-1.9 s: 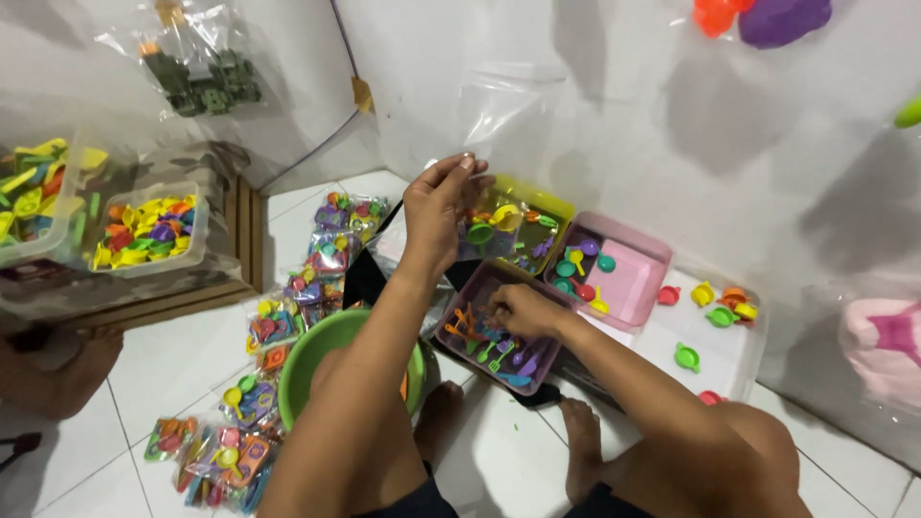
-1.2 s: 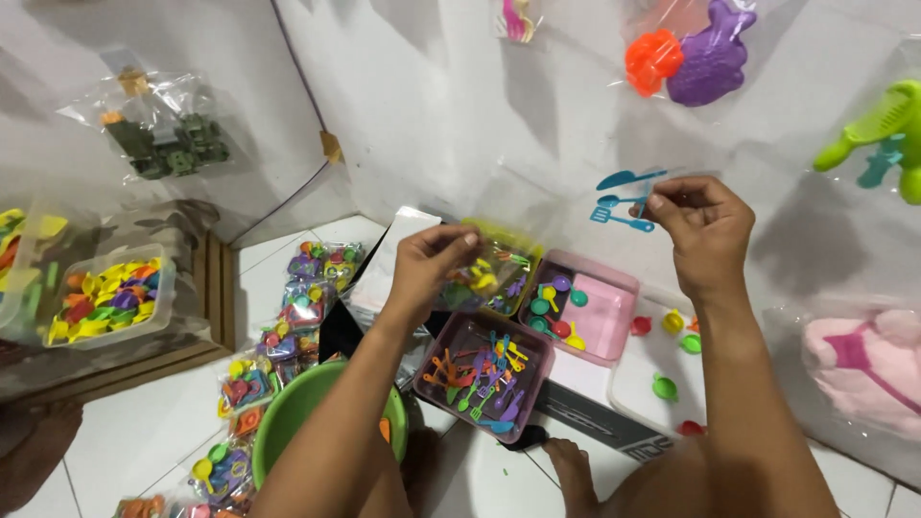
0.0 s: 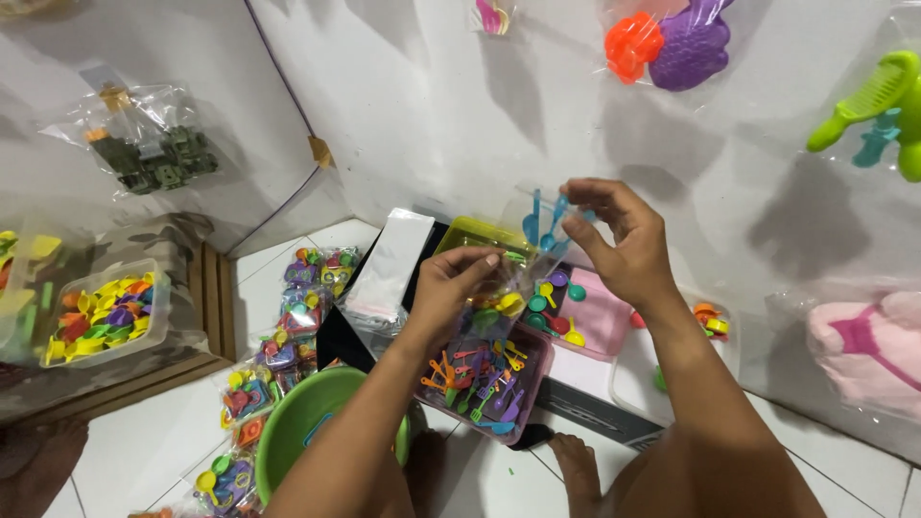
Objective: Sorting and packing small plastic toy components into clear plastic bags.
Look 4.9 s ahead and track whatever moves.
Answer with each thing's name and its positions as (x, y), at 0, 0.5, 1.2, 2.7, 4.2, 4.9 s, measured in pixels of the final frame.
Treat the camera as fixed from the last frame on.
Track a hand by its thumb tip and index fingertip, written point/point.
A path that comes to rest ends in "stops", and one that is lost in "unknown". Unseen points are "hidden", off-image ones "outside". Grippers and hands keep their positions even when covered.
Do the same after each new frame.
clear plastic bag of toy kitchen pieces: (507, 273) (503, 272) (507, 286) (502, 276) (520, 269) (509, 301)
blue toy cutlery set: (551, 224) (527, 217) (536, 245) (513, 270) (513, 274) (506, 301)
left hand: (499, 260)/(498, 250) (490, 258)/(492, 251) (494, 272)/(493, 264) (481, 256)/(486, 251) (503, 322)/(501, 302) (470, 338)/(469, 320)
right hand: (557, 220)/(567, 186) (546, 232)/(550, 210) (546, 228)/(542, 212) (528, 253)/(554, 161) (574, 194)/(600, 151) (540, 300)/(532, 287)

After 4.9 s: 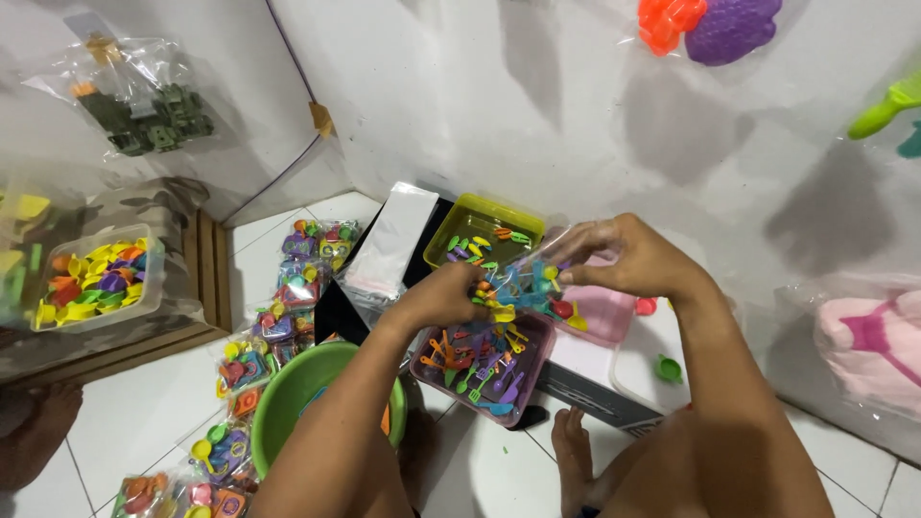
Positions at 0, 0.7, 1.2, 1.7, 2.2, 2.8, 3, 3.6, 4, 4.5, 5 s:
clear plastic bag of toy kitchen pieces: (530, 283) (518, 274) (519, 277) (520, 298) (516, 242) (532, 230) (545, 218) (543, 229) (523, 247) (526, 255) (521, 266)
blue toy cutlery set: (527, 283) (509, 269) (510, 267) (520, 286) (512, 230) (544, 218) (559, 210) (550, 229) (523, 244) (535, 250) (531, 256)
left hand: (486, 320)/(485, 302) (486, 312)/(480, 294) (493, 314)/(493, 289) (493, 335)/(502, 309) (512, 279)/(500, 257) (535, 284)/(516, 217) (525, 250)/(471, 204) (475, 257)/(491, 244) (458, 277)/(462, 249) (472, 280)/(465, 252) (482, 289)/(472, 262)
right hand: (565, 284)/(558, 270) (549, 291)/(534, 265) (547, 292)/(531, 260) (558, 301)/(534, 266) (594, 186)/(650, 155) (531, 236)/(535, 201) (553, 221)/(549, 194) (632, 191)/(673, 141) (642, 220)/(648, 193) (600, 238)/(601, 233) (566, 275)/(559, 265)

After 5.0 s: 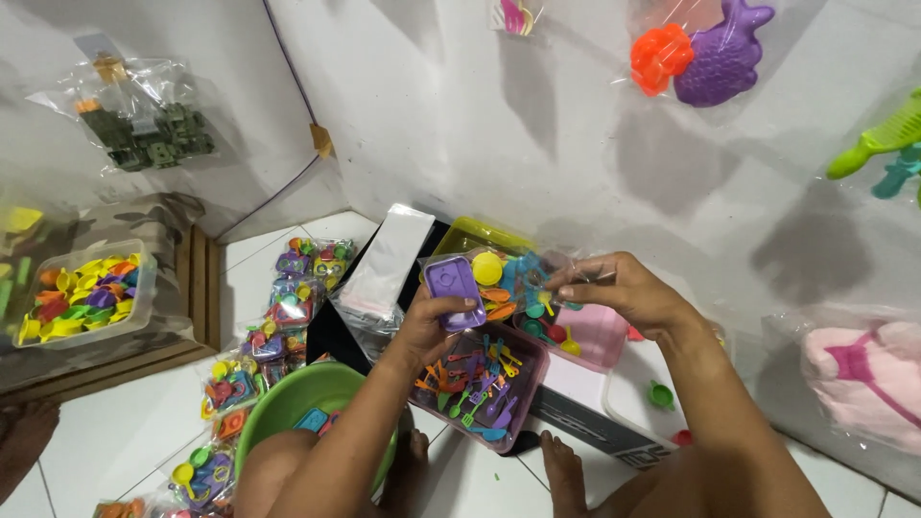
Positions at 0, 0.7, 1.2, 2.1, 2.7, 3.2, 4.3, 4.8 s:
clear plastic bag of toy kitchen pieces: (515, 285) (513, 279) (516, 278) (513, 292) (508, 290) (504, 294) (506, 296) (511, 305)
blue toy cutlery set: (525, 276) (528, 268) (545, 264) (525, 289) (520, 285) (514, 298) (522, 301) (533, 306)
left hand: (478, 307)/(468, 281) (476, 304)/(468, 281) (478, 294)/(471, 276) (471, 284)/(470, 274) (470, 294)/(466, 274) (465, 276)/(461, 274) (464, 271)/(463, 271) (478, 280)/(472, 283)
right hand: (559, 295)/(552, 285) (563, 297)/(558, 289) (579, 283)/(568, 268) (587, 351)/(549, 291) (584, 327)/(540, 281) (588, 340)/(538, 295) (587, 347)/(536, 298) (581, 317)/(545, 287)

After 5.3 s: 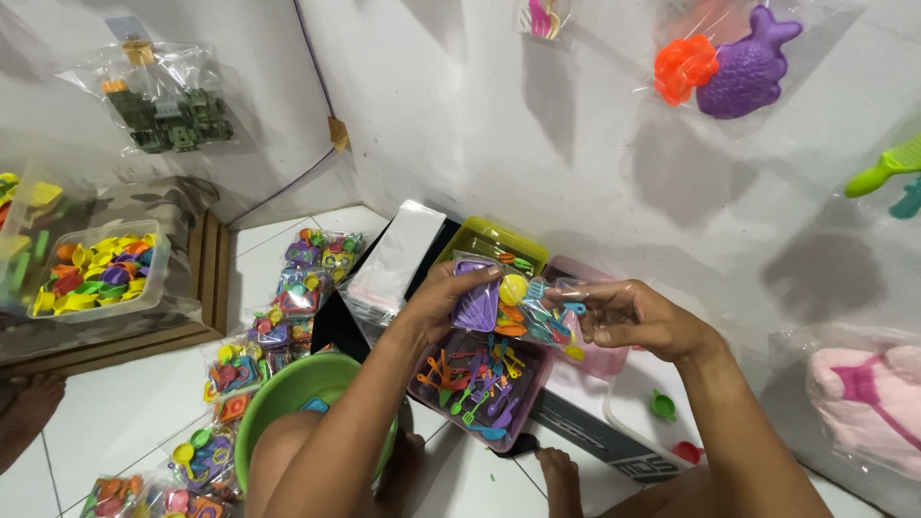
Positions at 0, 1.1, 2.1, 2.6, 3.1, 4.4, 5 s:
clear plastic bag of toy kitchen pieces: (528, 305) (527, 292) (533, 308) (534, 305) (534, 309) (537, 303) (532, 284)
blue toy cutlery set: (548, 309) (542, 294) (544, 311) (548, 306) (549, 306) (554, 300) (538, 283)
left hand: (501, 273)/(494, 277) (501, 279)/(490, 259) (508, 284)/(507, 268) (508, 279)/(505, 266) (511, 280)/(509, 269) (515, 299)/(507, 231) (513, 276)/(492, 228)
right hand: (603, 343)/(564, 300) (589, 351)/(553, 301) (597, 365)/(551, 306) (580, 331)/(563, 302) (587, 338)/(557, 292) (609, 354)/(557, 283) (604, 316)/(584, 288)

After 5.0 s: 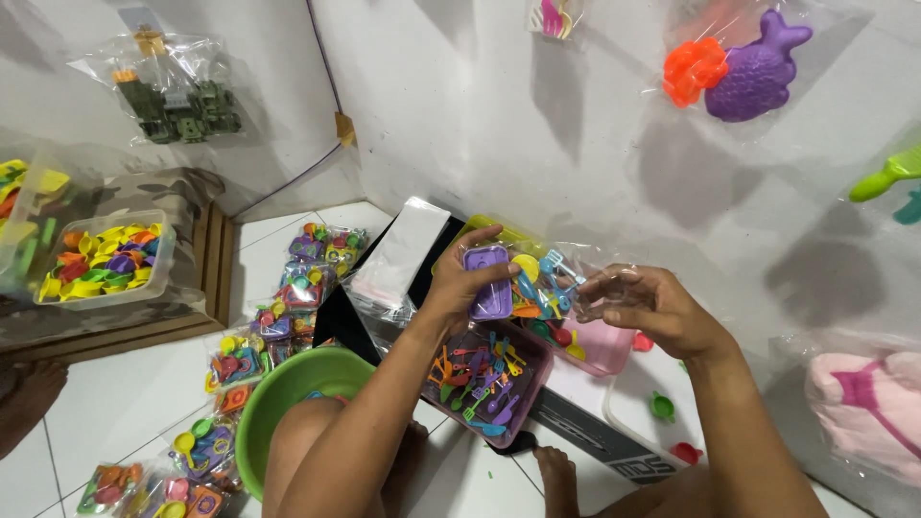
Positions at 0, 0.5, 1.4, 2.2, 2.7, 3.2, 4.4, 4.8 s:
clear plastic bag of toy kitchen pieces: (538, 285) (535, 279) (538, 285) (535, 306) (535, 308) (537, 309) (537, 256) (548, 252)
blue toy cutlery set: (544, 283) (547, 273) (551, 275) (550, 309) (549, 312) (546, 308) (534, 253) (553, 259)
left hand: (520, 276)/(498, 228) (517, 268)/(490, 223) (512, 277)/(493, 225) (509, 275)/(509, 258) (513, 275)/(510, 261) (516, 278)/(515, 264) (510, 250)/(495, 237) (523, 283)/(511, 229)
right hand: (610, 318)/(590, 289) (601, 328)/(582, 301) (616, 338)/(594, 298) (610, 346)/(578, 317) (603, 340)/(577, 318) (594, 345)/(564, 311) (575, 266)/(577, 245) (573, 246)/(579, 252)

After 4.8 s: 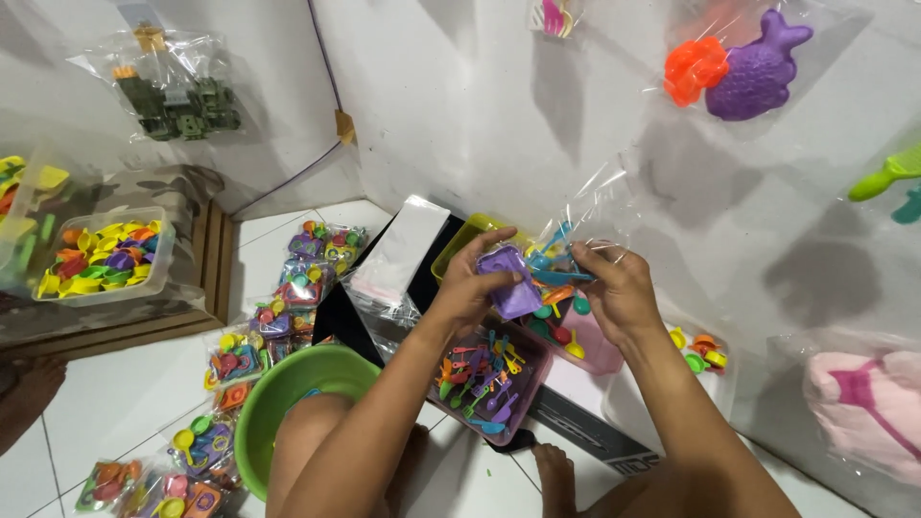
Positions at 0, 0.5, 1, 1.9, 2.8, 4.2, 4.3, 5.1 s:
clear plastic bag of toy kitchen pieces: (550, 252) (547, 243) (550, 239) (549, 237) (545, 215) (537, 233) (535, 225) (550, 247)
blue toy cutlery set: (554, 259) (544, 243) (545, 242) (538, 243) (534, 228) (535, 267) (532, 264) (520, 291)
left hand: (525, 282)/(512, 228) (519, 268)/(505, 230) (524, 266)/(513, 232) (506, 234)/(509, 232) (488, 222)/(497, 215) (529, 237)/(521, 229) (516, 226)/(515, 219) (528, 246)/(527, 244)
right hand: (575, 246)/(580, 252) (571, 249)/(581, 247) (577, 241)/(587, 236) (560, 236)/(568, 230) (576, 211)/(571, 208) (563, 227)/(563, 225) (568, 223)/(562, 223) (673, 194)/(699, 165)

